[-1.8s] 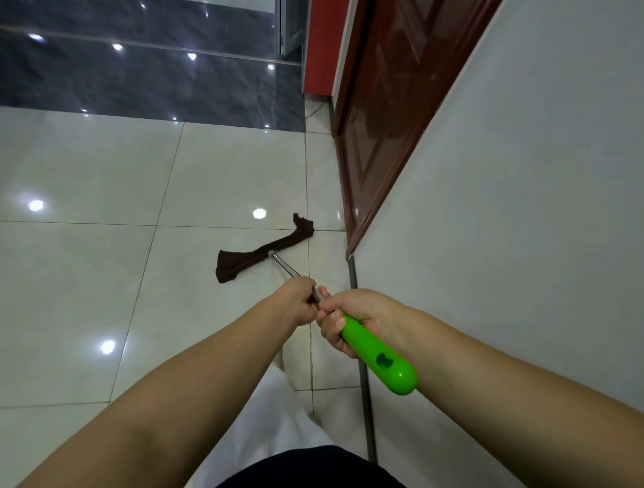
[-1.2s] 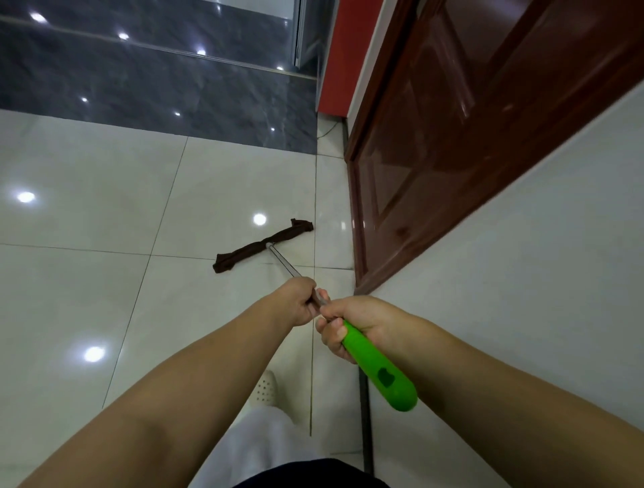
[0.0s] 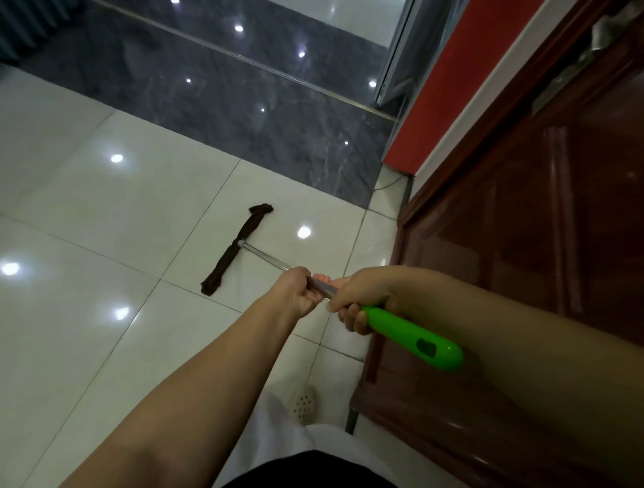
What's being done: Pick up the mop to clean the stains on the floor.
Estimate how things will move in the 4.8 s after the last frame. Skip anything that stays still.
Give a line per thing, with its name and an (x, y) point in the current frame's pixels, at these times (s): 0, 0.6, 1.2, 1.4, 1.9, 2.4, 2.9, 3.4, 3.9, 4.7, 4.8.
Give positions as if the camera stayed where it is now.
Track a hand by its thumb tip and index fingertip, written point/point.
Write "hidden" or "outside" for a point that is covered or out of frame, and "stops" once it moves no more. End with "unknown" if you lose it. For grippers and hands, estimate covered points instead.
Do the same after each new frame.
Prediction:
mop with green handle and brown cloth: (284, 267) (256, 190) (200, 101) (190, 88) (213, 71) (238, 61) (192, 75) (120, 111) (85, 147) (231, 121) (240, 122)
left hand: (309, 276)/(318, 274) (282, 202)/(289, 199) (229, 117)/(236, 113) (220, 103)/(224, 98) (234, 82)/(238, 77) (249, 68)/(255, 60) (203, 79)/(207, 70) (141, 112)/(143, 107) (104, 149)/(109, 144) (227, 118)/(234, 110) (232, 117)/(238, 109)
right hand: (332, 309)/(317, 297) (302, 207)/(289, 207) (247, 100)/(237, 100) (241, 85)/(232, 83) (267, 54)/(253, 54) (277, 17)/(271, 16) (222, 29)/(227, 21) (154, 60)/(158, 51) (122, 101)/(119, 107) (250, 65)/(251, 65) (254, 63)/(256, 60)

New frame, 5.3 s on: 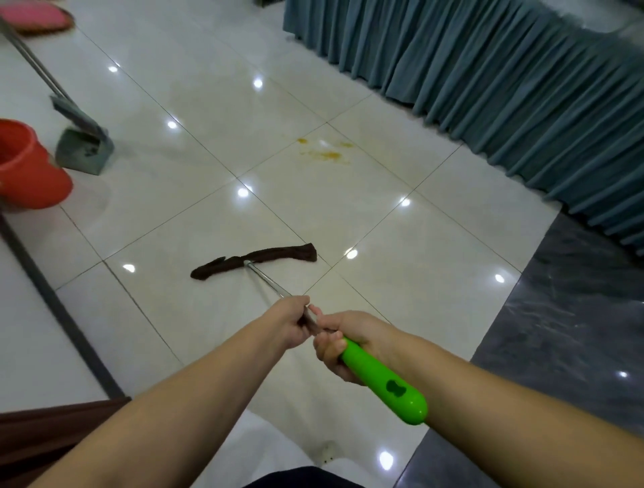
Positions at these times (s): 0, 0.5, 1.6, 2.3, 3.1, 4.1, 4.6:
mop with green handle and brown cloth: (283, 293) (200, 197) (318, 87) (348, 100) (356, 115) (334, 80) (332, 43)
left hand: (309, 300)/(311, 304) (224, 220)/(221, 221) (326, 111)/(326, 108) (356, 125)/(357, 123) (371, 145)/(374, 145) (343, 104)/(343, 110) (338, 67)/(337, 74)
right hand: (307, 317)/(314, 324) (193, 225)/(193, 220) (315, 109)/(315, 108) (352, 106)/(354, 100) (371, 112)/(379, 108) (334, 77)/(336, 72) (327, 36)/(330, 32)

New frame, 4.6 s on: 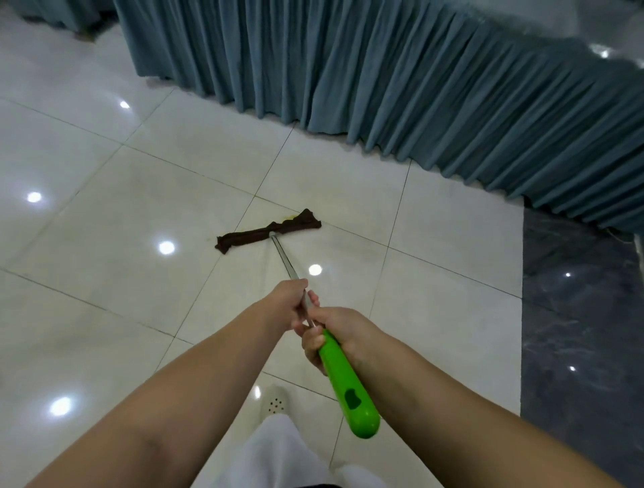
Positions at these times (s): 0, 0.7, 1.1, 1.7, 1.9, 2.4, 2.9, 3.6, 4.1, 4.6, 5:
mop with green handle and brown cloth: (294, 275) (361, 250) (451, 258) (424, 205) (400, 175) (345, 129) (317, 109) (373, 77) (370, 72) (312, 86) (252, 100)
left hand: (309, 283)/(311, 290) (368, 260)/(366, 265) (450, 266)/(444, 271) (431, 211)/(434, 214) (408, 185)/(414, 185) (353, 141)/(360, 140) (320, 121)/(326, 118) (378, 90)/(385, 84) (373, 83)/(379, 78) (315, 98)/(321, 92) (258, 107)/(263, 109)
right hand: (298, 309)/(303, 311) (391, 279)/(408, 279) (523, 291)/(534, 286) (488, 216)/(477, 213) (459, 182)/(443, 178) (393, 130)/(380, 125) (354, 111)/(336, 107) (422, 55)/(418, 54) (419, 46)/(408, 51) (356, 59)/(342, 69) (294, 71)/(278, 87)

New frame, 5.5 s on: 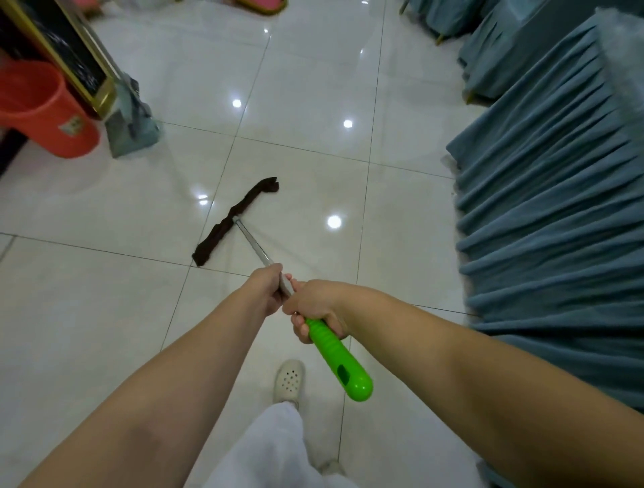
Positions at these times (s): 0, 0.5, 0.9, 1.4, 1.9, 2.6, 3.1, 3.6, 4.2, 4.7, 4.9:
mop with green handle and brown cloth: (266, 260) (261, 346) (296, 457) (301, 428) (227, 268) (186, 165) (231, 129) (230, 141) (115, 144) outside outside
left hand: (283, 269)/(287, 276) (285, 344)/(291, 354) (331, 436)/(339, 451) (341, 411)/(349, 423) (262, 274)/(268, 281) (214, 174)/(220, 179) (253, 141)/(261, 141) (259, 143)/(266, 142) (157, 140)/(160, 136) outside/(3, 150) outside
right hand: (293, 307)/(287, 277) (302, 418)/(285, 398) outside outside (264, 321)/(252, 285) (214, 181)/(201, 180) (276, 126)/(263, 137) (290, 112)/(265, 120) (171, 104)/(162, 124) outside outside

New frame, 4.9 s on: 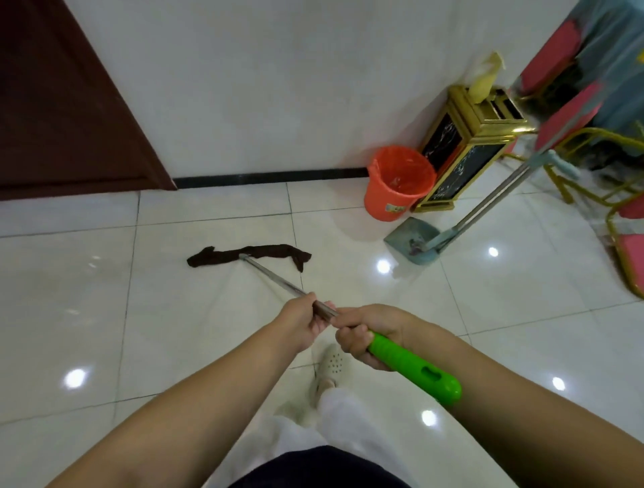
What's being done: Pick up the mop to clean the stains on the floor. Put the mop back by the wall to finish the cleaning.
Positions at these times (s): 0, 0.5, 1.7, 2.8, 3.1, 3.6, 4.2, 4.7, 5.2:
mop with green handle and brown cloth: (295, 291) (274, 215) (190, 95) outside (145, 3) outside (148, 22) stops
left hand: (313, 294)/(323, 302) (290, 207)/(296, 210) (176, 71)/(178, 63) outside outside outside (153, 3)/outside (250, 58)/(248, 52) (376, 132)/(377, 131)
right hand: (332, 325)/(332, 314) (302, 207)/(307, 198) (161, 22)/(145, 31) outside outside outside outside (265, 57)/(266, 48) (403, 150)/(402, 142)

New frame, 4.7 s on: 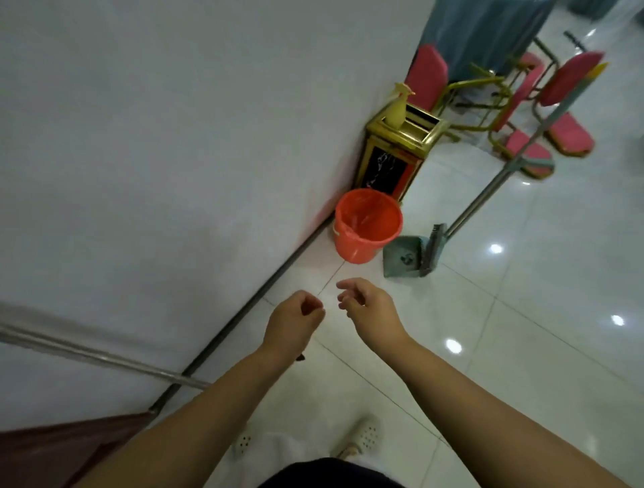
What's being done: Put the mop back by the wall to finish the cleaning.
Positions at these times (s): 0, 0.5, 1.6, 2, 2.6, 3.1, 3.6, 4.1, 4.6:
grey-green broom and dustpan set: (488, 191) (488, 191) (488, 191) (488, 191) (482, 185) (474, 197) (427, 223) (377, 225) (347, 201)
left hand: (323, 309)/(323, 309) (518, 294)/(523, 295) (555, 135)/(549, 131) (566, 113)/(557, 103) (579, 98)/(568, 104) (582, 96)/(570, 99) (507, 141)/(519, 128) (440, 142)/(440, 130) (396, 112)/(394, 103)
right hand: (348, 299)/(335, 286) (566, 300)/(553, 290) (592, 162)/(583, 156) (573, 149)/(564, 147) (547, 163)/(536, 162) (536, 166)/(526, 167) (493, 189)/(484, 191) (433, 183)/(423, 185) (393, 152)/(381, 155)

